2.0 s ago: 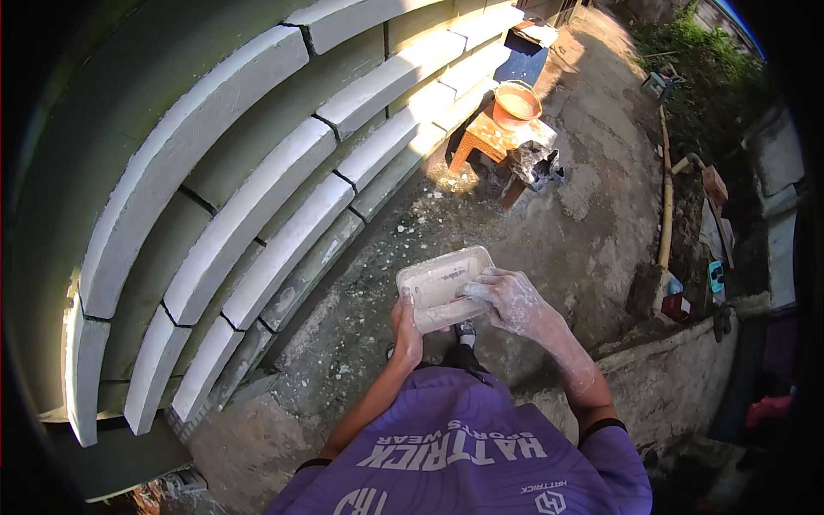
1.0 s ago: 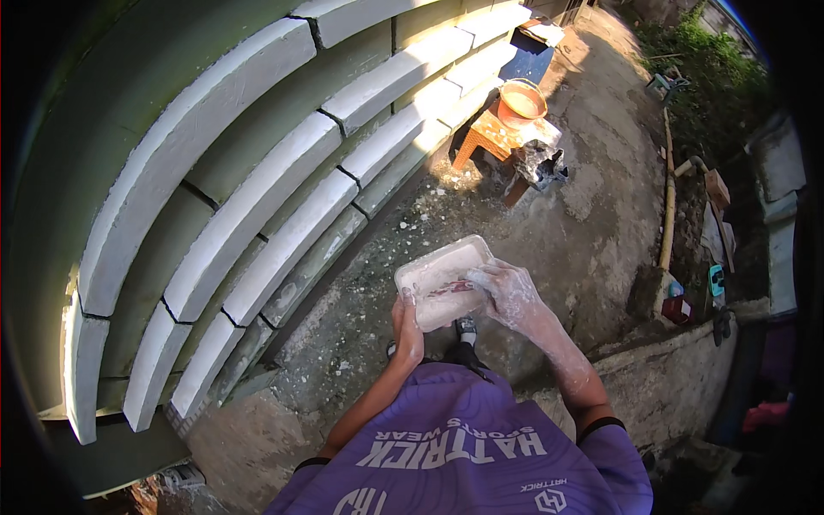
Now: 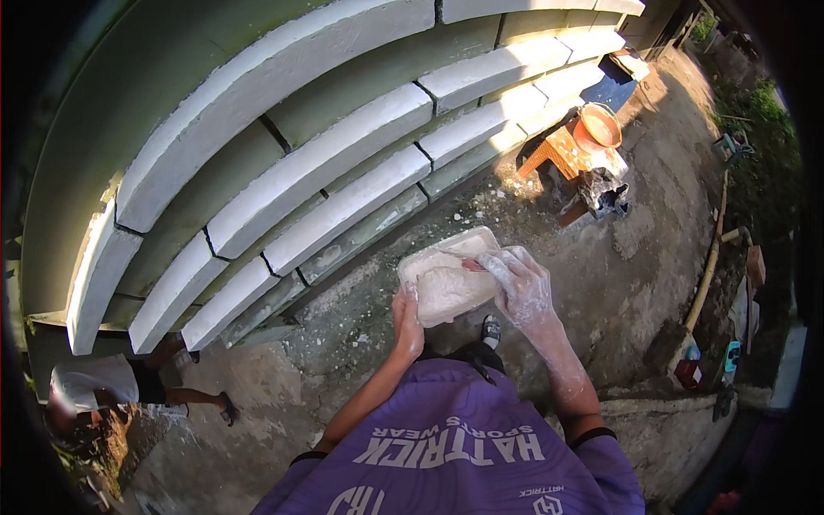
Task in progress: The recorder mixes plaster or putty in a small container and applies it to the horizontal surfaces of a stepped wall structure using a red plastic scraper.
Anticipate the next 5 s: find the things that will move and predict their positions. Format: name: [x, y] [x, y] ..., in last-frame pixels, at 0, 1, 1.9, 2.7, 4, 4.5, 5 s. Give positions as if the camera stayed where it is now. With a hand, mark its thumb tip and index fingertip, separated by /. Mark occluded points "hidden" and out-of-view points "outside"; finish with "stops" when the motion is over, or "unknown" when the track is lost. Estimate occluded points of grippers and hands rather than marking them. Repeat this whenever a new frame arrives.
plaster-coated rectangular plastic tub: [451, 276] [422, 242] [419, 231] [424, 245] [412, 270] [395, 279] [364, 334]
red plastic scraper: [466, 264] [421, 239] [424, 218] [429, 261] [411, 275] [399, 281] [358, 348]
left hand: [407, 287]/[425, 277] [382, 255]/[398, 248] [391, 252]/[400, 244] [384, 268]/[403, 257] [375, 292]/[392, 285] [368, 309]/[375, 296] [346, 367]/[345, 349]
right hand: [494, 288]/[481, 262] [456, 231]/[432, 222] [457, 209]/[436, 204] [464, 250]/[439, 243] [449, 265]/[426, 259] [432, 267]/[407, 267] [380, 319]/[354, 331]

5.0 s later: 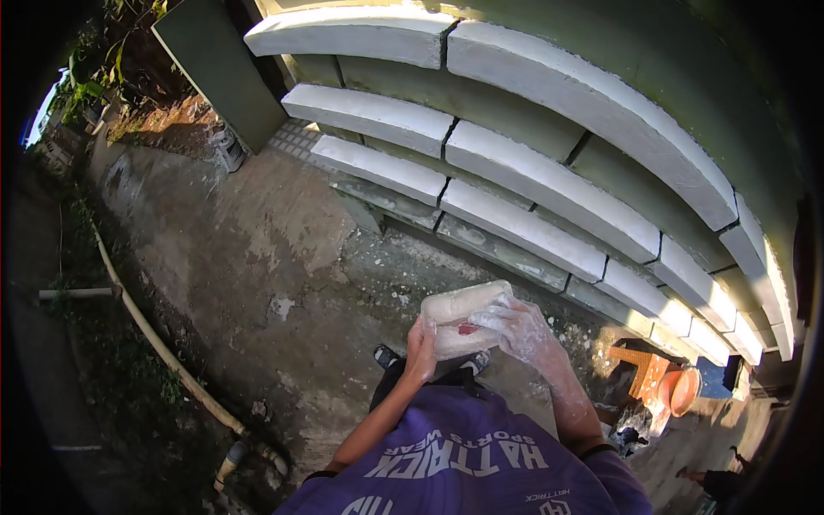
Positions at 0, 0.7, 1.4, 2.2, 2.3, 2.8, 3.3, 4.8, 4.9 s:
plaster-coated rectangular plastic tub: [466, 319] [317, 304] [221, 232] [229, 154] [228, 151] [249, 111] [303, 63] [514, 69] [520, 71]
red plastic scraper: [463, 326] [300, 291] [212, 217] [211, 142] [210, 132] [239, 102] [297, 51] [505, 52] [515, 53]
left hand: [430, 321]/[439, 308] [290, 317]/[301, 306] [199, 251]/[212, 246] [211, 155]/[222, 157] [212, 151]/[223, 154] [232, 110]/[243, 113] [289, 59]/[298, 64] [506, 54]/[512, 65] [514, 57]/[521, 67]
right hand: [499, 330]/[480, 316] [321, 299]/[302, 291] [227, 215]/[214, 209] [217, 145]/[216, 139] [214, 139]/[214, 131] [244, 107]/[244, 100] [295, 58]/[297, 51] [494, 56]/[503, 53] [504, 57]/[514, 52]

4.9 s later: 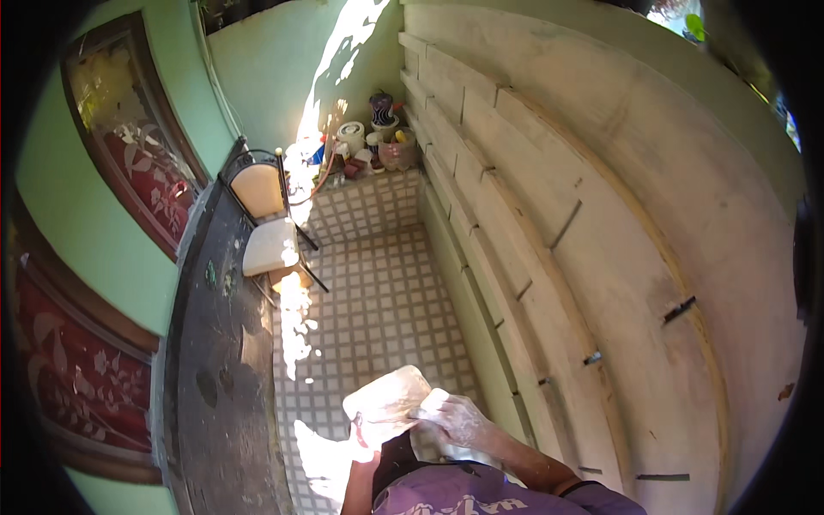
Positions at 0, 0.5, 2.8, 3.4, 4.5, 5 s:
plaster-coated rectangular plastic tub: [388, 404] [354, 281] [412, 130] [430, 158] [394, 189] [404, 226]
red plastic scraper: [407, 415] [356, 258] [415, 102] [429, 129] [387, 156] [402, 192]
left hand: [364, 428]/[370, 410] [330, 290]/[339, 287] [407, 115]/[413, 127] [426, 136]/[433, 151] [393, 168]/[398, 186] [404, 198]/[412, 219]
right hand: [431, 423]/[416, 413] [375, 264]/[365, 252] [415, 104]/[419, 103] [424, 137]/[432, 132] [366, 169]/[385, 155] [395, 209]/[402, 192]

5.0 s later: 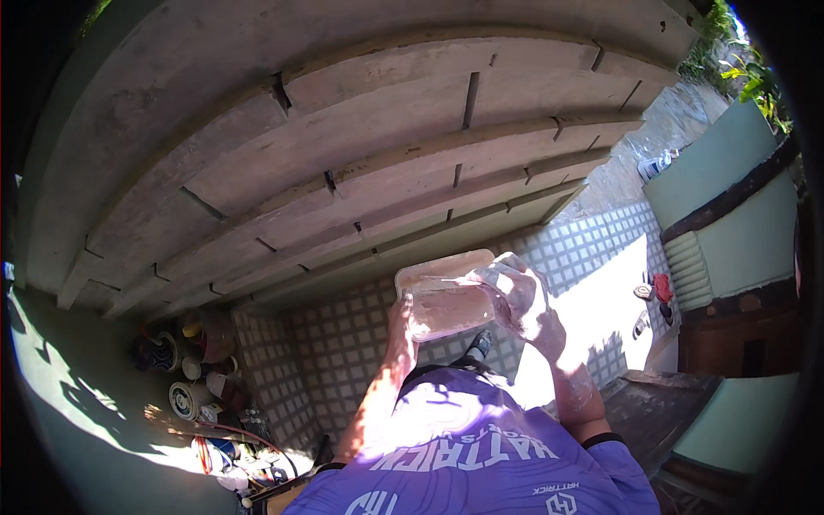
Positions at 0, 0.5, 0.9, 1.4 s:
plaster-coated rectangular plastic tub: [445, 295] [498, 252] [494, 215] [515, 202]
red plastic scraper: [458, 282] [515, 251] [519, 203] [537, 176]
left hand: [404, 297]/[416, 289] [459, 254]/[470, 251] [454, 200]/[468, 205] [479, 184]/[489, 192]
right hand: [486, 289]/[477, 277] [543, 245]/[537, 237] [539, 211]/[531, 198] [555, 185]/[550, 174]

